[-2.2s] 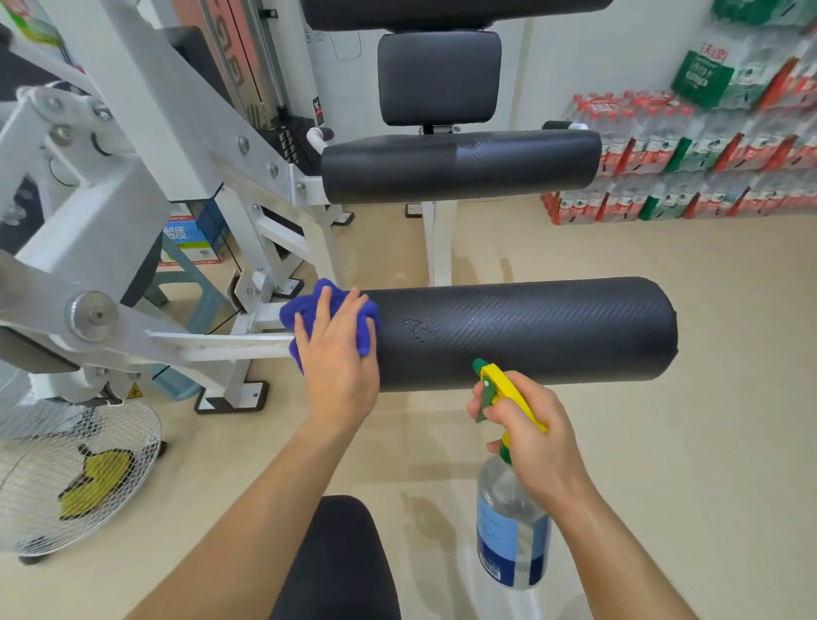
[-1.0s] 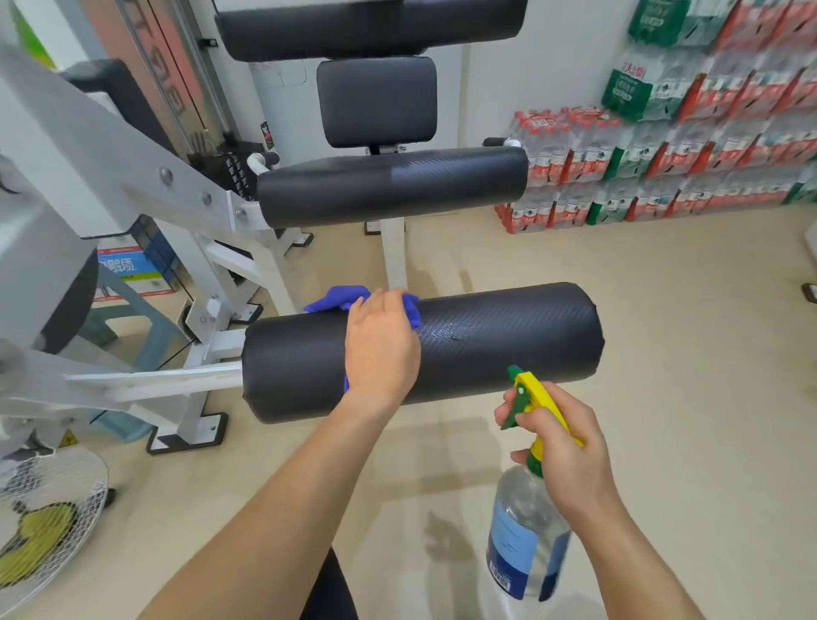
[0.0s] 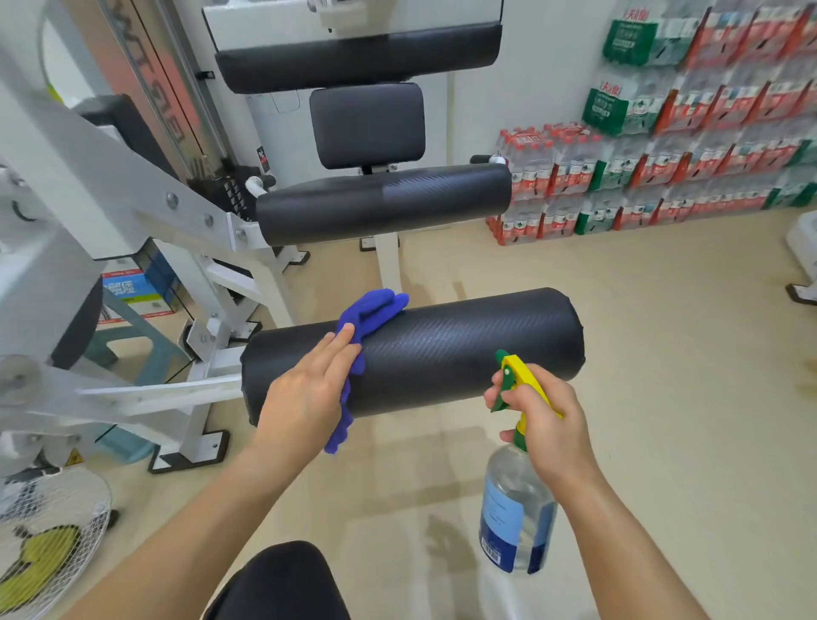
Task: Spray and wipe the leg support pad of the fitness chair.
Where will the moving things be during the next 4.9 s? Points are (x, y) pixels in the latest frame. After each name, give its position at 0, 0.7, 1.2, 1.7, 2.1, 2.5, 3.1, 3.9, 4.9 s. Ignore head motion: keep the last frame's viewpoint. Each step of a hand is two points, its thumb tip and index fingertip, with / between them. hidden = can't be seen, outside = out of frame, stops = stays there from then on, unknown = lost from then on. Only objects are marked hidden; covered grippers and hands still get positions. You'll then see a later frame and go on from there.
blue cleaning cloth: (354, 352) (274, 451) (289, 509) (199, 503) (263, 397) (308, 366) (523, 317) (302, 352) (527, 392)
clear spray bottle with yellow-green trigger: (518, 478) (471, 476) (443, 477) (409, 504) (508, 500) (520, 511) (583, 519) (463, 490) (590, 509)
left hand: (330, 386)/(349, 349) (267, 380)/(281, 354) (314, 471)/(312, 417) (168, 463)/(209, 428) (193, 370)/(221, 345) (304, 340)/(292, 323) (557, 329)/(557, 333) (292, 388)/(290, 334) (507, 393)/(522, 382)
right hand: (505, 394)/(490, 387) (441, 391)/(429, 391) (406, 399)/(395, 397) (373, 425)/(367, 428) (504, 419)/(491, 415) (510, 430)/(493, 425) (583, 446)/(557, 433) (456, 409)/(439, 403) (591, 427)/(569, 418)

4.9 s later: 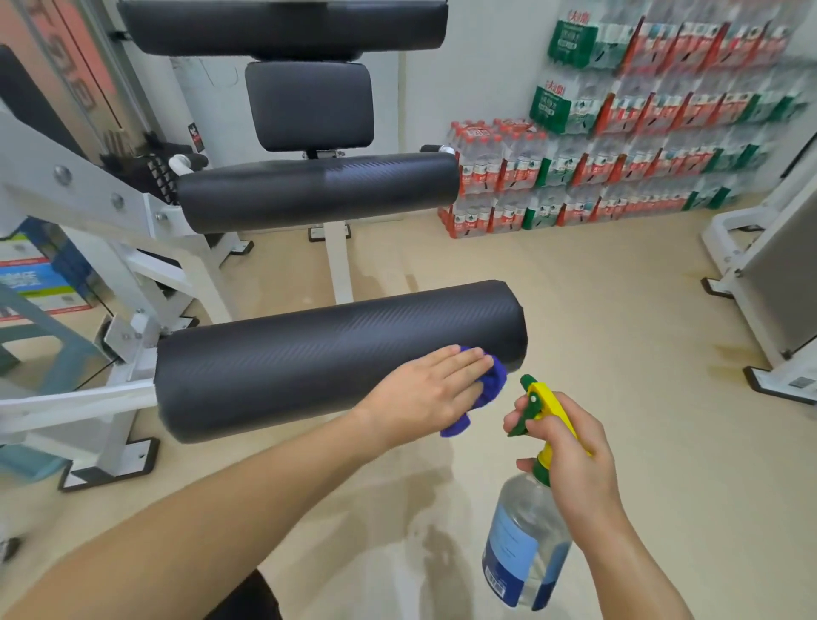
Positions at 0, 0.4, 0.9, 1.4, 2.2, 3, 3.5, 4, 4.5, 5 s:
blue cleaning cloth: (472, 387) (271, 416) (70, 399) (190, 359) (496, 303) (209, 337) (434, 314) (473, 356) (324, 488) (179, 374)
clear spray bottle with yellow-green trigger: (530, 506) (465, 481) (357, 516) (395, 509) (522, 499) (392, 489) (501, 478) (480, 492) (462, 497) (445, 516)
left hand: (453, 389)/(467, 377) (255, 424)/(278, 399) (58, 413)/(60, 355) (175, 382)/(186, 336) (511, 307)/(501, 296) (203, 366)/(212, 332) (456, 305)/(457, 300) (472, 385)/(477, 372) (333, 460)/(350, 477) (166, 336)/(176, 334)
right hand: (532, 423)/(511, 414) (458, 400)/(440, 393) (311, 432)/(310, 436) (397, 416)/(381, 411) (529, 417)/(512, 411) (389, 398)/(373, 393) (505, 388)/(492, 386) (490, 409)/(474, 401) (448, 415)/(436, 413) (420, 434)/(404, 426)

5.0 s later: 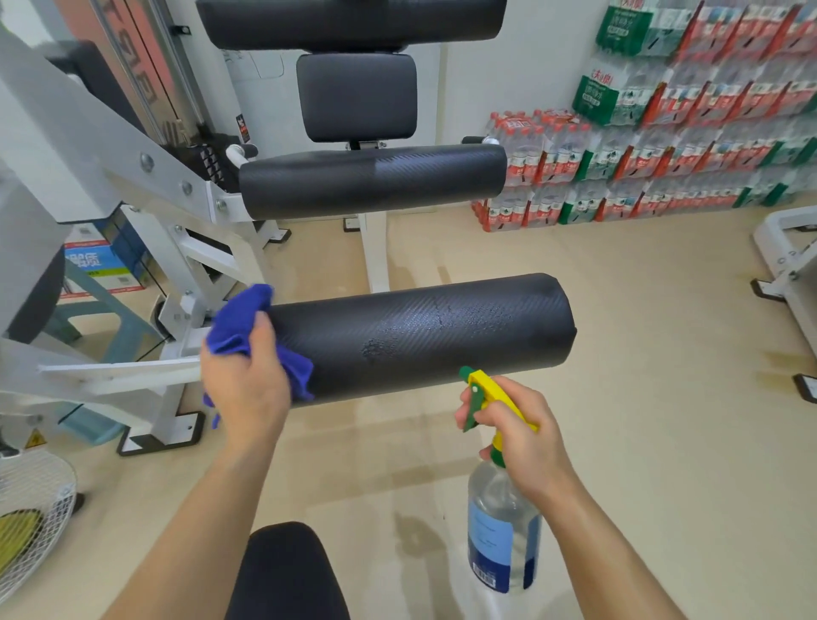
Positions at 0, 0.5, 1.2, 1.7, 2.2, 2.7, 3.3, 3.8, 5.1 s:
blue cleaning cloth: (255, 348) (490, 314) (274, 333) (492, 327) (432, 302) (355, 319) (433, 324) (275, 341) (341, 410)
clear spray bottle with yellow-green trigger: (502, 492) (588, 483) (469, 446) (561, 456) (548, 440) (493, 440) (524, 454) (510, 451) (530, 342)
left hand: (247, 312)/(252, 311) (562, 310)/(530, 289) (280, 361)/(276, 321) (515, 356)/(520, 323) (429, 290)/(436, 294) (377, 355)/(386, 321) (445, 368)/(460, 337) (272, 376)/(280, 340) (301, 380)/(333, 378)
right hand: (478, 415)/(462, 407) (589, 408)/(566, 400) (464, 371)/(447, 367) (559, 385)/(541, 381) (551, 371)/(531, 365) (491, 370)/(472, 363) (524, 379)/(504, 371) (504, 372)/(490, 369) (460, 226)/(444, 232)

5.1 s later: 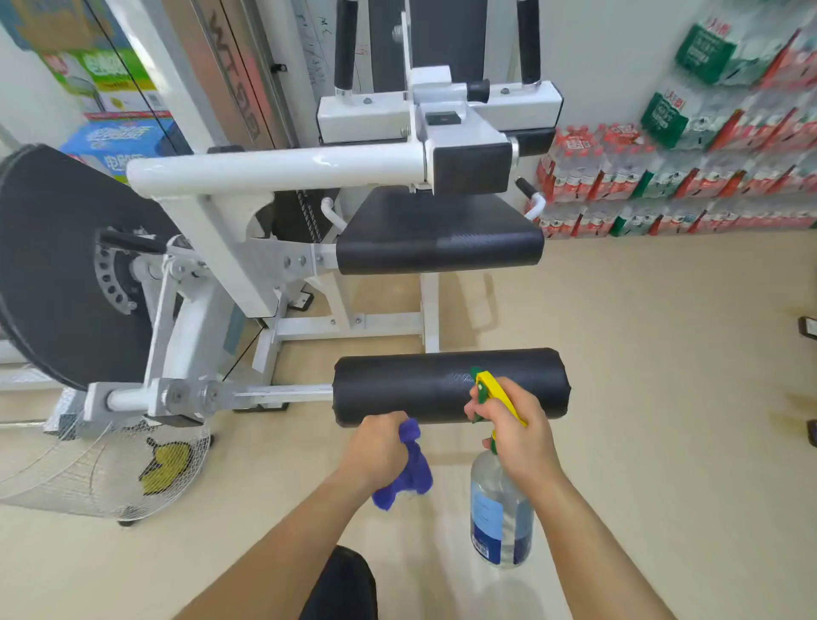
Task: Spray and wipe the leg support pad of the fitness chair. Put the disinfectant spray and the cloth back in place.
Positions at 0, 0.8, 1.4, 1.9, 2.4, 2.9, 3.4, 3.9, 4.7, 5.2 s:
blue cleaning cloth: (406, 467) outside outside outside (121, 452) stops
clear spray bottle with yellow-green trigger: (500, 479) outside outside outside outside outside outside outside (37, 267) (38, 265)
left hand: (385, 446)/(402, 446) outside outside outside outside outside outside outside (23, 266)/(40, 265) (26, 265)/(40, 262)
right hand: (477, 407)/(469, 403) outside outside outside outside outside outside outside (29, 251)/(57, 256) (33, 249)/(55, 251)

